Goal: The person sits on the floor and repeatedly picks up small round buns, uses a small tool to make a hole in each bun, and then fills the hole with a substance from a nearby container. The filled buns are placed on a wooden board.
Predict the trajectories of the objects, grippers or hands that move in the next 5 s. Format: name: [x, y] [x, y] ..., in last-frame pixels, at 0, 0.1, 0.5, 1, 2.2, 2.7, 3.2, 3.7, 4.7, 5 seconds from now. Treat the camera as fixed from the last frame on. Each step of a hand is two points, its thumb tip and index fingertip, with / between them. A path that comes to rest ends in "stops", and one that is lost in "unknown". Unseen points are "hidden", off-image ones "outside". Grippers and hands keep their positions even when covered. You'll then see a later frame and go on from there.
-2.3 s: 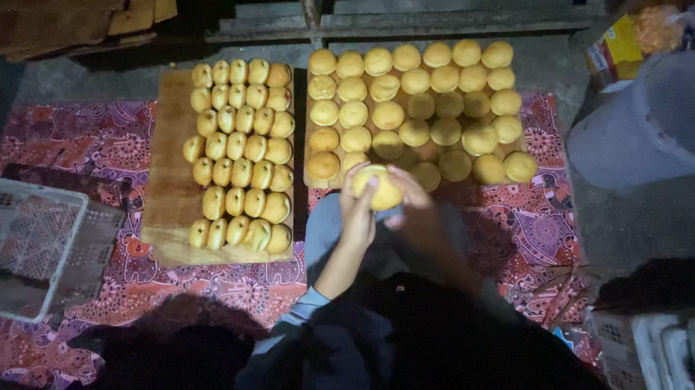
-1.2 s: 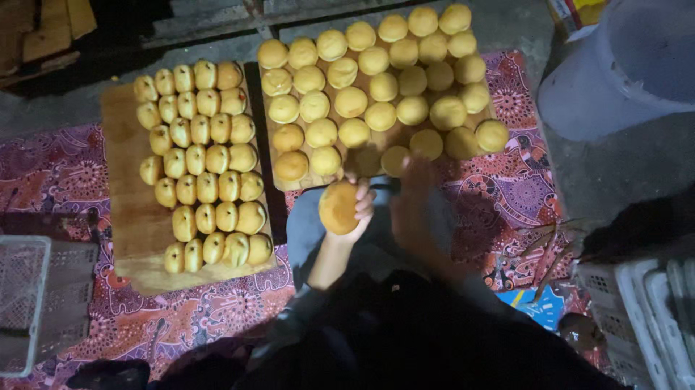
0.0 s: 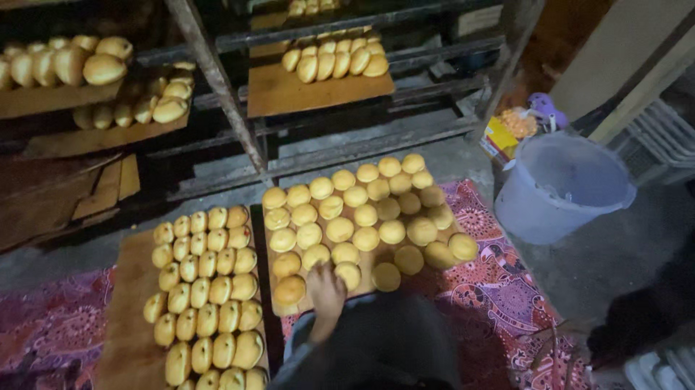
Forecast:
wooden board of plain buns: [364, 236] [364, 236] [364, 236] [364, 236] [364, 236] [324, 174] [344, 195] [338, 209] stops
small thin metal tool: hidden hidden hidden hidden hidden hidden hidden [368, 251] [474, 244] [487, 235]
round golden bun: [320, 281] [295, 261] stops
round golden bun: [463, 246] [463, 246] [463, 246] [463, 246] [463, 246] [463, 246] [463, 246] [463, 246] [463, 246] [470, 186]
left hand: [341, 279]/[329, 261] [335, 292]/[324, 274] [331, 335]/[328, 318] [354, 361]/[335, 333] [311, 313]/[304, 309] [241, 283]/[238, 289] [263, 281]/[274, 280] [316, 307]/[301, 300] [442, 224]/[438, 218] [454, 216]/[447, 204]
right hand: [380, 237]/[380, 211] [387, 230]/[387, 205] [404, 250]/[402, 227] [467, 365]/[463, 342] [464, 315]/[473, 302] [438, 216]/[441, 214] [467, 223]/[467, 221] [360, 255]/[358, 255] [476, 246]/[474, 244] [491, 230]/[487, 230]

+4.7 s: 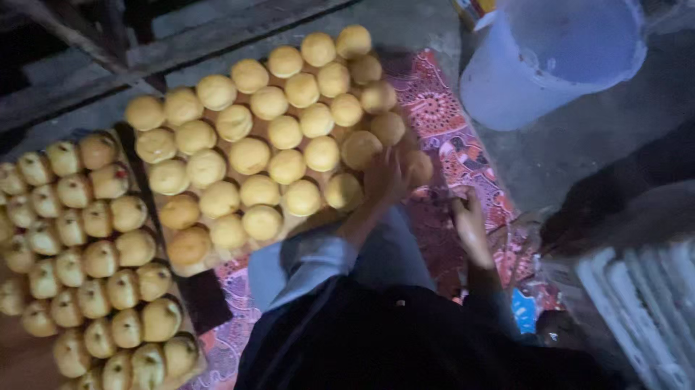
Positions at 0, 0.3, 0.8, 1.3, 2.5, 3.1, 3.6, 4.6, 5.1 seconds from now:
small thin metal tool: [452, 195] [468, 185] [418, 184] [439, 183] [522, 171] [457, 146] [436, 152] [468, 141] [485, 134]
round golden bun: [416, 168] [422, 159] [385, 173] [406, 185] [425, 168] [419, 170] stops
round golden bun: [388, 128] [388, 128] [388, 128] [388, 128] [388, 128] [415, 129] [413, 151] [419, 157] [413, 139]
left hand: [412, 169]/[407, 161] [427, 157]/[418, 140] [372, 160]/[383, 149] [406, 167]/[404, 159] [438, 189]/[444, 157] [418, 121]/[406, 115] [418, 135]/[418, 127] [405, 147]/[397, 134] [413, 156]/[419, 127]
right hand: [454, 198]/[451, 195] [474, 177]/[469, 177] [426, 187]/[433, 184] [424, 170]/[428, 178] [544, 156]/[535, 167] [462, 150]/[464, 141] [430, 142]/[433, 148] [427, 135]/[431, 140] [504, 118]/[497, 130]

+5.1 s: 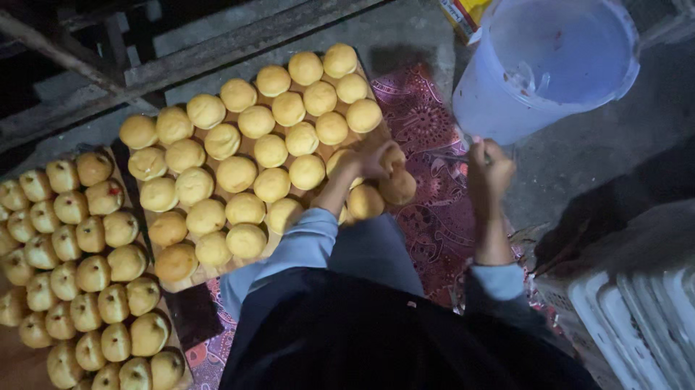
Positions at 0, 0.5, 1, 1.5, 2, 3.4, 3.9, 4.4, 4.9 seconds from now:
small thin metal tool: [458, 159] [482, 160] [404, 164] [392, 187] [398, 173] hidden [395, 159] hidden hidden
round golden bun: [363, 115] [369, 113] [366, 153] [366, 187] [381, 181] [380, 141] stops
round golden bun: [352, 88] [352, 88] [352, 88] [352, 88] [352, 88] [377, 112] [372, 147] [381, 159] [380, 150]
left hand: [392, 176]/[399, 147] [364, 111]/[346, 99] [345, 137]/[359, 132] [365, 167]/[371, 160] [367, 162]/[375, 156] [373, 104]/[370, 96] [382, 134]/[384, 127] [379, 155]/[380, 144] [374, 139]/[378, 126]
right hand: [476, 144]/[471, 155] [489, 167]/[489, 175] [410, 169]/[413, 164] [385, 173]/[392, 181] [388, 166]/[393, 168] [425, 146]/[430, 138] [389, 154]/[399, 155] [390, 147]/[397, 155] [389, 129]/[395, 134]

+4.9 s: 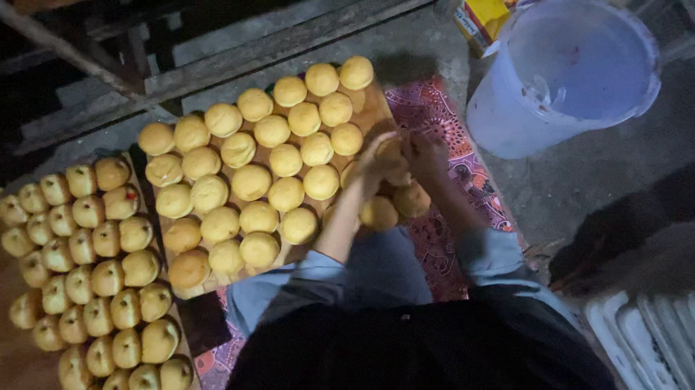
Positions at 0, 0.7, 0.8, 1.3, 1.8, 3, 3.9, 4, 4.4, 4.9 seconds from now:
small thin metal tool: hidden hidden hidden hidden [393, 194] [375, 263] [369, 249] [366, 253] [371, 246] [372, 238]
round golden bun: [393, 158] [385, 129] [386, 129] [381, 131] stops
round golden bun: [355, 73] [355, 73] [355, 73] [375, 74] [357, 171] [344, 265] [342, 251] [340, 252] [347, 251] [354, 243]
left hand: [387, 147]/[391, 135] [382, 140]/[396, 123] [380, 140]/[397, 119] [381, 82]/[367, 64] [332, 158]/[347, 150] [334, 250]/[342, 238] [328, 242]/[329, 232] [331, 242]/[334, 232] [339, 237]/[341, 228] [342, 229]/[345, 221]
right hand: [403, 137]/[407, 143] [393, 159]/[407, 137] [403, 153]/[414, 136] [458, 197]/[455, 195] [404, 202]/[405, 199] [356, 256]/[362, 258] [358, 237]/[360, 246] [351, 243]/[353, 246] [356, 242]/[363, 251] [361, 227]/[372, 237]

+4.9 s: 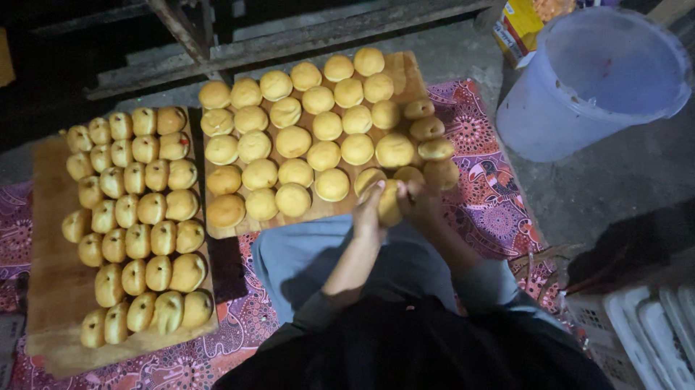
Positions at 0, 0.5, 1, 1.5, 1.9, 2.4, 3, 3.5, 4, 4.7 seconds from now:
small thin metal tool: [407, 196] [463, 191] [523, 186] [481, 196] [449, 204] [407, 210] [409, 213] [403, 204] [449, 206] [517, 210]
round golden bun: [388, 203] [421, 153] [423, 92] [415, 92] stops
round golden bun: [408, 179] [408, 179] [408, 179] [413, 183] [407, 193] [368, 204] [381, 214] [389, 221] [395, 218] [415, 183]
left hand: [380, 185]/[381, 181] [421, 174]/[426, 138] [429, 92]/[435, 80] [414, 184]/[409, 161] [409, 198]/[399, 175] [352, 198]/[363, 174] [385, 204]/[387, 190] [386, 204]/[389, 198] [386, 203]/[387, 198] [414, 195]/[428, 182]
right hand: [398, 184]/[407, 196] [452, 150]/[455, 156] [528, 179]/[521, 192] [486, 210]/[483, 219] [458, 213]/[458, 213] [416, 214]/[420, 212] [411, 202]/[411, 211] [400, 201]/[408, 208] [401, 198]/[407, 202] [537, 197]/[538, 205]

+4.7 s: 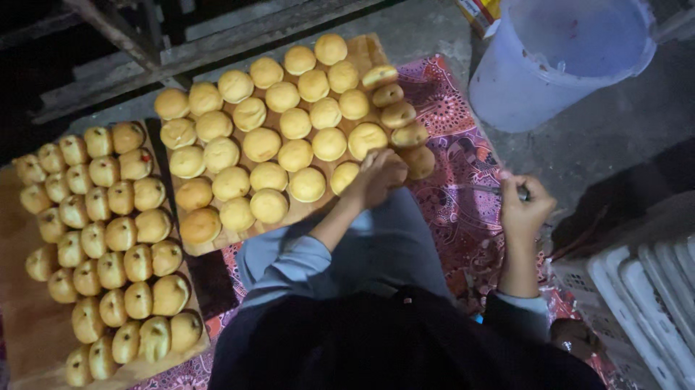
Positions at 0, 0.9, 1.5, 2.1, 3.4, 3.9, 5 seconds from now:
small thin metal tool: [489, 190] [443, 197] [368, 203] [386, 203] [352, 211] [367, 188] [502, 194]
large round golden bun: [367, 141] [367, 136] [339, 188] [344, 194] [328, 189] [356, 193] [381, 151]
left hand: [388, 185]/[400, 171] [377, 141]/[352, 127] [326, 185]/[326, 169] [320, 184]/[340, 175] [303, 181]/[323, 167] [336, 184]/[346, 177] [371, 153]/[388, 137]
right hand: [506, 175]/[508, 183] [457, 192]/[453, 194] [375, 202]/[382, 201] [397, 201]/[405, 197] [365, 218]/[366, 207] [364, 188]/[367, 183] [514, 191]/[509, 195]

